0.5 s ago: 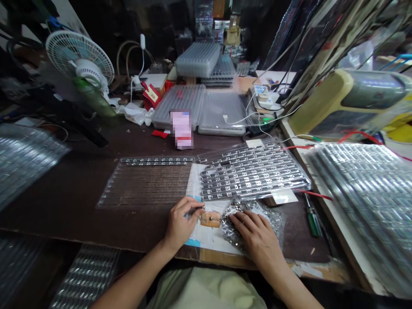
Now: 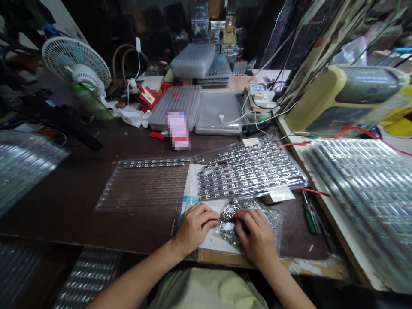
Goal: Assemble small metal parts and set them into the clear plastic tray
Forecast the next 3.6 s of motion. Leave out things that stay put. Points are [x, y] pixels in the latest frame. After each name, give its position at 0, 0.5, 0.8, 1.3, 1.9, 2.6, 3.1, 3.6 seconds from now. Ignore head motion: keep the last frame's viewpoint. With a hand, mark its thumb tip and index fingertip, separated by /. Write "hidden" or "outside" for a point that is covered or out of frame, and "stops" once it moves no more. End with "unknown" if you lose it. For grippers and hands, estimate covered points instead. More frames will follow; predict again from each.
small metal part: [217, 221] [194, 181] [184, 163] [189, 162] hidden hidden hidden hidden
small metal part: hidden hidden hidden hidden [184, 195] [204, 214] [208, 220] [199, 208]
left hand: [218, 220]/[221, 218] [217, 219]/[220, 218] [193, 164]/[193, 164] [195, 160]/[195, 160] [185, 196]/[188, 192] [204, 214]/[207, 212] [208, 217]/[212, 216] [199, 209]/[202, 208]
right hand: [239, 218]/[233, 217] [241, 219]/[230, 211] [236, 221]/[227, 214] [226, 218]/[222, 218] [209, 217]/[205, 214] [234, 219]/[228, 215] [233, 220]/[226, 216] [208, 216]/[205, 215]

